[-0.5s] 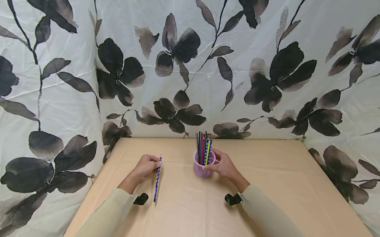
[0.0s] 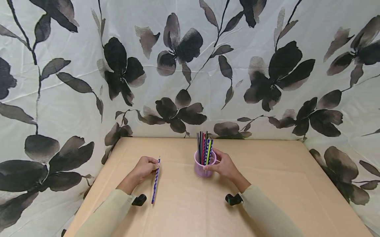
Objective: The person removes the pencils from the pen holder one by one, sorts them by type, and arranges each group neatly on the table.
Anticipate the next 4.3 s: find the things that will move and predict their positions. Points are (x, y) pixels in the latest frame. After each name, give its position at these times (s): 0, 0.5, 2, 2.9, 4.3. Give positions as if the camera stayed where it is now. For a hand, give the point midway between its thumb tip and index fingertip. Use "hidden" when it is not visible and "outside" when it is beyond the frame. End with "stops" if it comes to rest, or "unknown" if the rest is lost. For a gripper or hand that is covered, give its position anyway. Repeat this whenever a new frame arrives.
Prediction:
blue pencil with white pattern: (156, 181) (150, 184) (157, 186) (155, 190) (167, 190)

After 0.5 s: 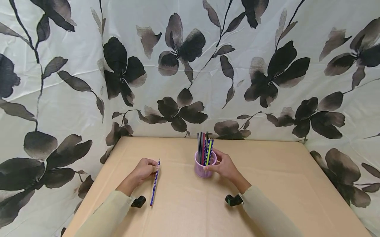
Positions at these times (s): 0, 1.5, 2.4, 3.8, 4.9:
blue pencil with white pattern: (156, 183) (162, 184) (161, 188) (173, 187) (173, 187)
left hand: (158, 169) (164, 170) (162, 172) (160, 169) (189, 159)

